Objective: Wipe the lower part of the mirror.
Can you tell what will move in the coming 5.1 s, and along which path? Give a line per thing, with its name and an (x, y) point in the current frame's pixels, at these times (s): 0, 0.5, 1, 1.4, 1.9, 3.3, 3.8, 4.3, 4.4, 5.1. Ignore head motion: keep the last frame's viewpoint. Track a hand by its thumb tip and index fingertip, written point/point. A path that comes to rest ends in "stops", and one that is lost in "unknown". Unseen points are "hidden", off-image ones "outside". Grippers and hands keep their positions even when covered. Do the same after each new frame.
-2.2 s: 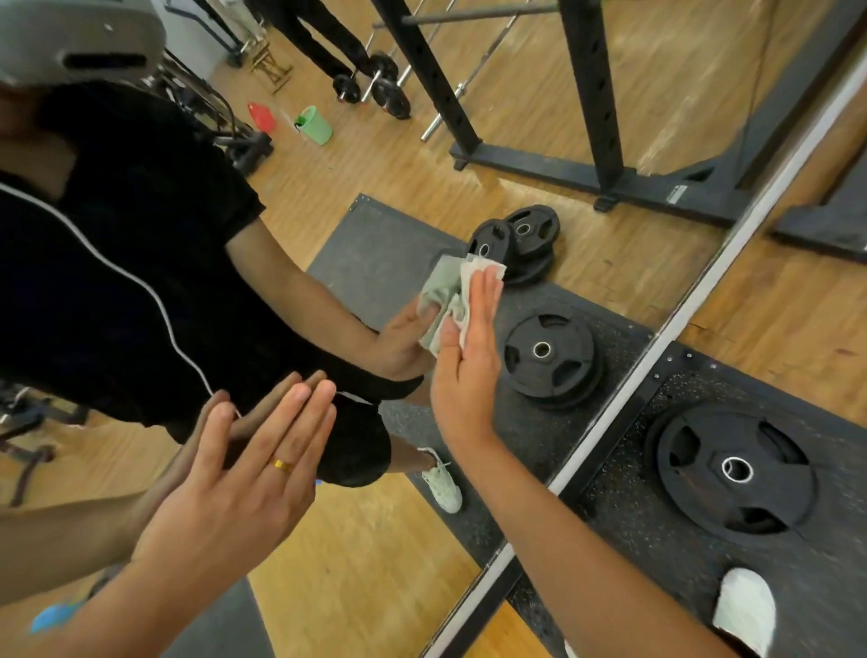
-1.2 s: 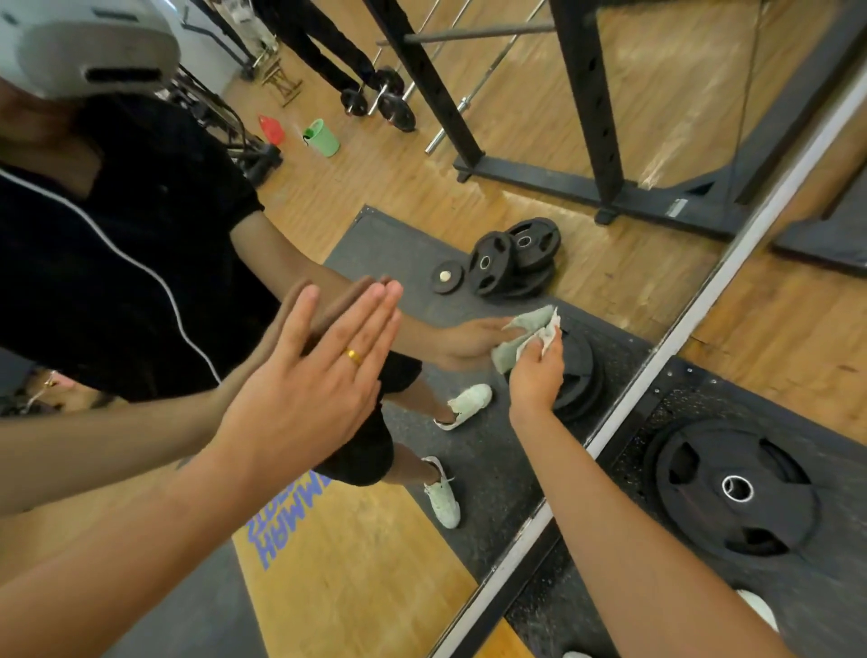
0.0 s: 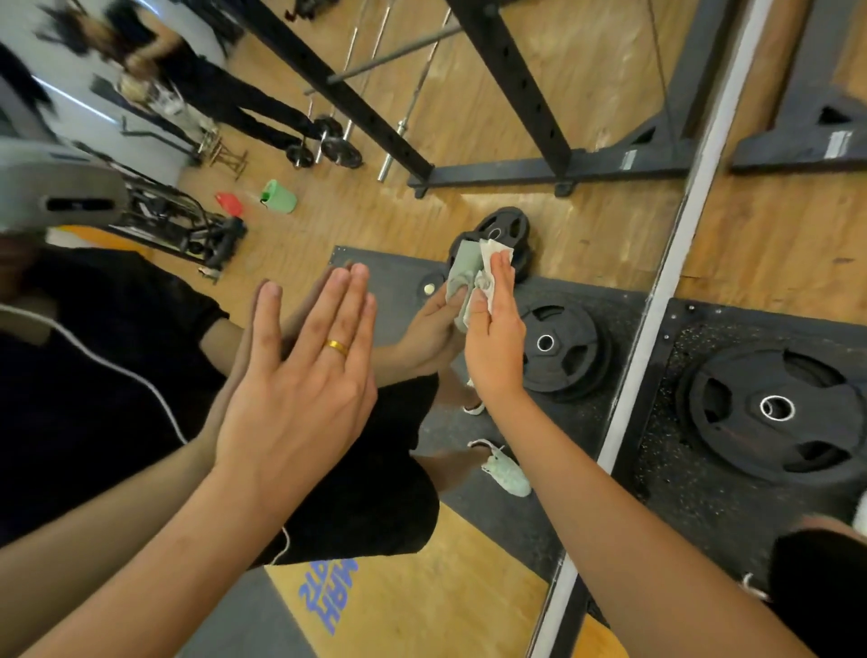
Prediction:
white folded cleaning wipe: (489, 271) (487, 256) (505, 203) (507, 182) (554, 134) (594, 125) (580, 21) outside (602, 2) outside
left hand: (366, 355)/(354, 276) (438, 281)/(447, 199) (448, 262)/(452, 183) (442, 257)/(447, 177) (439, 249)/(442, 175) (434, 255)/(433, 186) (497, 145)/(489, 72) (495, 140)/(499, 58) (493, 142)/(498, 58) (488, 135)/(486, 67)
right hand: (481, 292)/(502, 253) (484, 274)/(497, 234) (496, 223)/(516, 177) (500, 202)/(517, 166) (547, 140)/(561, 121) (591, 129)/(604, 112) (579, 31)/(594, 4) (589, 8)/outside (598, 14)/outside (612, 6)/outside

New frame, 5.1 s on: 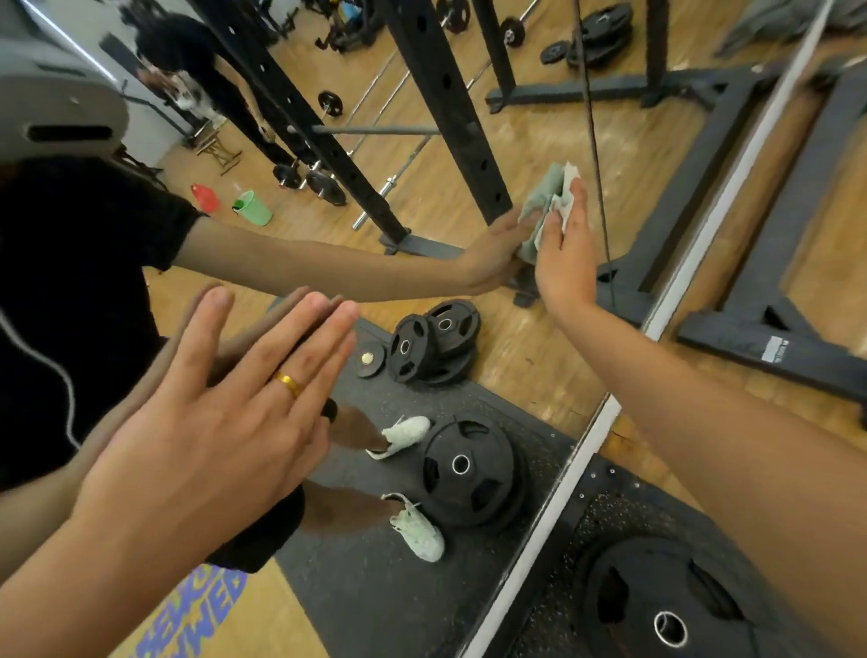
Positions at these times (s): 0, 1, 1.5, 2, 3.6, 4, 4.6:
white folded cleaning wipe: (564, 199) (551, 267) (551, 289) (498, 375) hidden (394, 552) (392, 545)
right hand: (554, 210)/(578, 180) (548, 283)/(551, 242) (546, 307)/(553, 267) (494, 390)/(497, 361) unknown

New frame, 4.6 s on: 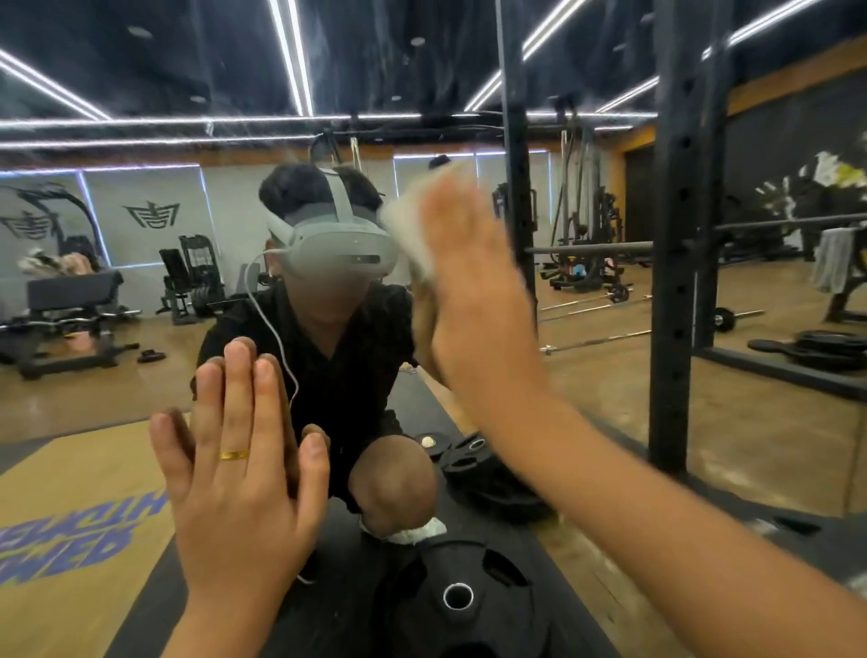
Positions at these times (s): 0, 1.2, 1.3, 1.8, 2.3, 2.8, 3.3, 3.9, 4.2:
white folded cleaning wipe: (425, 217) (458, 177) (378, 156) (228, 211) (285, 346) (302, 447) (262, 427) (265, 381) (337, 236)
left hand: (300, 428)/(246, 361) (209, 504)/(135, 442) (194, 508)/(111, 449) (204, 501)/(131, 446) (158, 498)/(129, 426) (274, 488)/(258, 431) (324, 485)/(295, 398) (323, 429)/(304, 352) (380, 307)/(373, 220)
right hand: (455, 282)/(444, 191) (479, 229)/(459, 141) (401, 222)/(385, 125) (273, 273)/(215, 187) (298, 433)/(290, 308) (354, 501)/(325, 411) (351, 510)/(384, 439) stops

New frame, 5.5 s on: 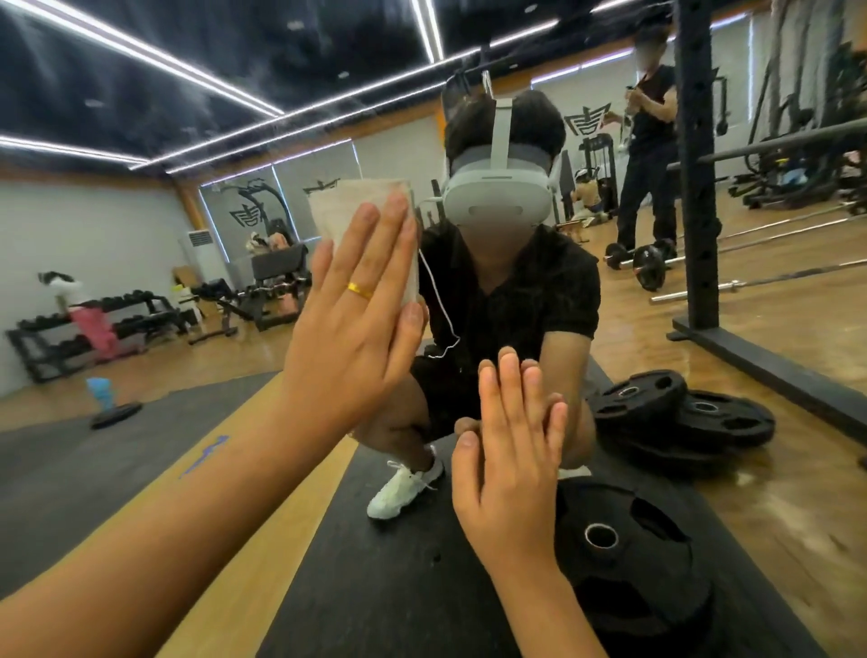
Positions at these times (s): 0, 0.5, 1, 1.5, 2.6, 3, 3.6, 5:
white folded cleaning wipe: (363, 233) (179, 238) (112, 249) (139, 238) (6, 233) (135, 169) (227, 120) outside
left hand: (406, 294)/(393, 214) (253, 277)/(202, 206) (177, 289)/(135, 227) (190, 281)/(161, 214) (63, 251)/(4, 189) (178, 236)/(172, 158) (238, 203)/(242, 111) (1, 305)/outside
right hand: (476, 428)/(500, 361) (474, 428)/(515, 360) (280, 346)/(253, 278) (277, 348)/(255, 284) (276, 351)/(262, 285) (268, 348)/(254, 284) (286, 351)/(264, 288) (172, 281)/(146, 208)

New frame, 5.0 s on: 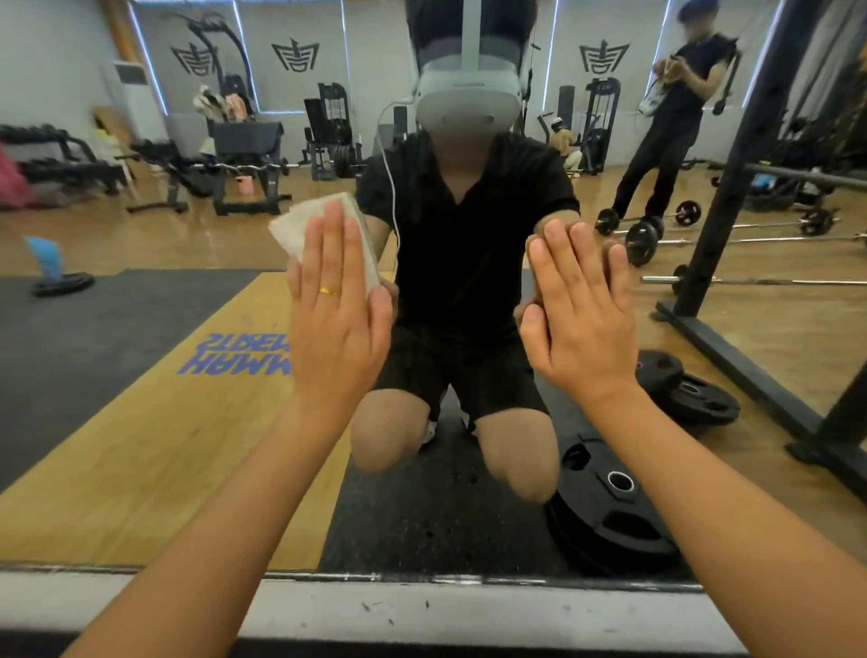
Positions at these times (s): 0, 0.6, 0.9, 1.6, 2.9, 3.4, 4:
white folded cleaning wipe: (322, 241) (344, 222) (285, 250) (352, 296) (322, 314) (121, 301) (136, 165)
left hand: (363, 281)/(334, 216) (386, 265)/(372, 200) (316, 286)/(292, 227) (395, 328)/(365, 275) (348, 356)/(343, 307) (160, 342)/(128, 289) (170, 223)/(149, 157)
right hand: (537, 294)/(550, 231) (538, 295)/(549, 231) (535, 298)/(547, 234) (537, 294)/(549, 230) (537, 293)/(555, 226) (241, 282)/(234, 217) (233, 276)/(224, 210)

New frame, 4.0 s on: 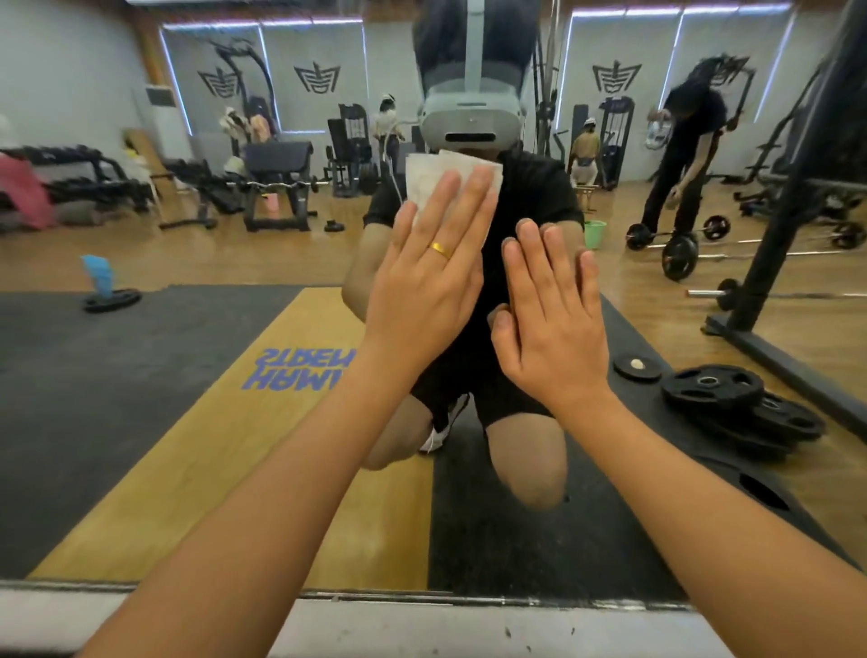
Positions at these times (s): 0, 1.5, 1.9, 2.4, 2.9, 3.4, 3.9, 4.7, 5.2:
white folded cleaning wipe: (451, 193) (338, 237) (321, 184) (293, 182) (331, 273) (322, 291) (305, 272) (207, 306) (144, 309)
left hand: (463, 248)/(473, 185) (373, 280)/(354, 218) (359, 231)/(341, 160) (333, 224)/(298, 151) (371, 307)/(338, 249) (350, 329)/(339, 275) (326, 313)/(321, 258) (253, 331)/(214, 279) (182, 340)/(155, 288)
right hand: (507, 298)/(522, 235) (512, 300)/(528, 237) (509, 300)/(526, 238) (508, 302)/(524, 238) (511, 306)/(525, 241) (409, 327)/(415, 260) (404, 330)/(422, 269) (384, 338)/(396, 276) (328, 385)/(316, 336)

